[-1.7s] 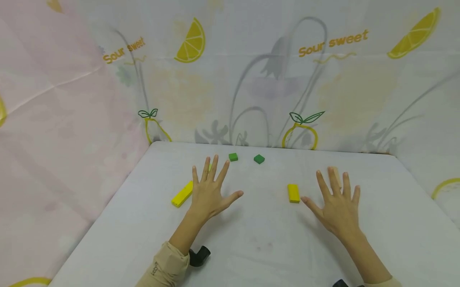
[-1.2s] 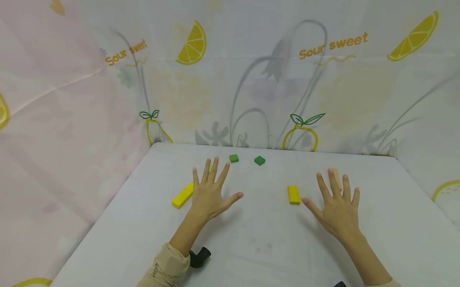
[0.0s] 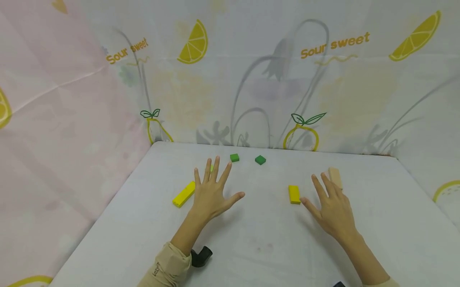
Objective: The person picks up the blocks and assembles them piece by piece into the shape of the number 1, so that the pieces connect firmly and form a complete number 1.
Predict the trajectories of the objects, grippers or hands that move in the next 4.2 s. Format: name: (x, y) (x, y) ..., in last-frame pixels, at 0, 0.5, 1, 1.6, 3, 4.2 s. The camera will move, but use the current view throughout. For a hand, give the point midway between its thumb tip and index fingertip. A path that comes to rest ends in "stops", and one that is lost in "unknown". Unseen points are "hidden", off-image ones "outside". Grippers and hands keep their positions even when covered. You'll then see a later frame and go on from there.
left hand: (233, 178) (230, 183) (227, 188) (221, 195) (183, 194) (175, 203)

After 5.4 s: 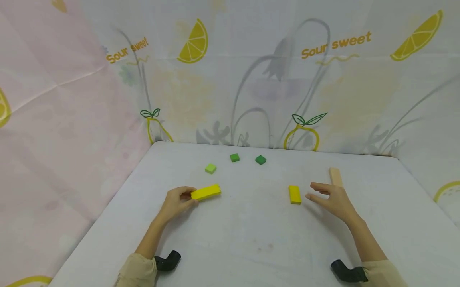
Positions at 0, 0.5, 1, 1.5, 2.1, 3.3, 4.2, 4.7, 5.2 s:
long yellow block: (206, 192) (219, 191) (229, 192) (236, 194) (243, 199) (257, 212) (261, 219) (263, 224) (266, 227)
left hand: (191, 197) (204, 196) (213, 196) (220, 197) (229, 201) (243, 213) (247, 219) (249, 223) (251, 226)

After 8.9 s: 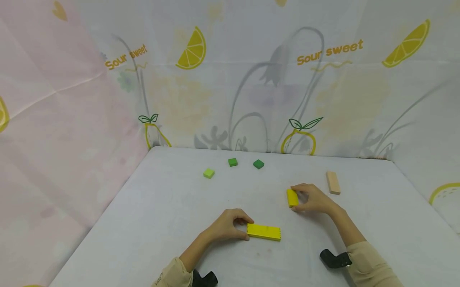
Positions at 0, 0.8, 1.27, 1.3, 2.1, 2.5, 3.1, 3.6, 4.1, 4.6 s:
short yellow block: (293, 198) (290, 197) (281, 199) (280, 199) (270, 203) (267, 205) (266, 209) (266, 211) stops
right hand: (289, 199) (288, 199) (278, 200) (277, 201) (266, 205) (263, 207) (261, 211) stops

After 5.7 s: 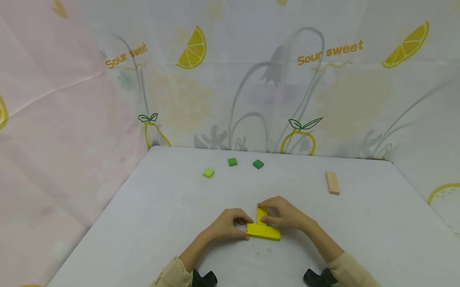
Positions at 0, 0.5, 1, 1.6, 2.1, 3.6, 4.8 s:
right hand: (256, 214) (253, 216) (253, 217) (254, 216) (260, 206) (264, 214) (265, 193)

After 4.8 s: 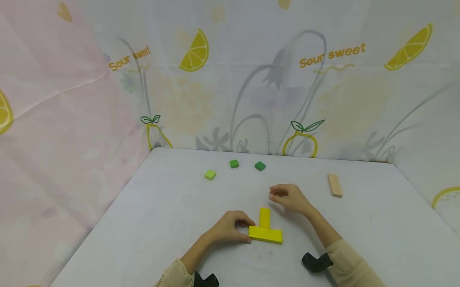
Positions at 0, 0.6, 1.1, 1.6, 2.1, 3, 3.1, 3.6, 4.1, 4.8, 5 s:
right hand: (267, 195) (266, 187) (265, 178) (266, 172) (264, 169) (257, 165) (257, 166) (257, 167) (257, 167) (261, 168) (263, 168)

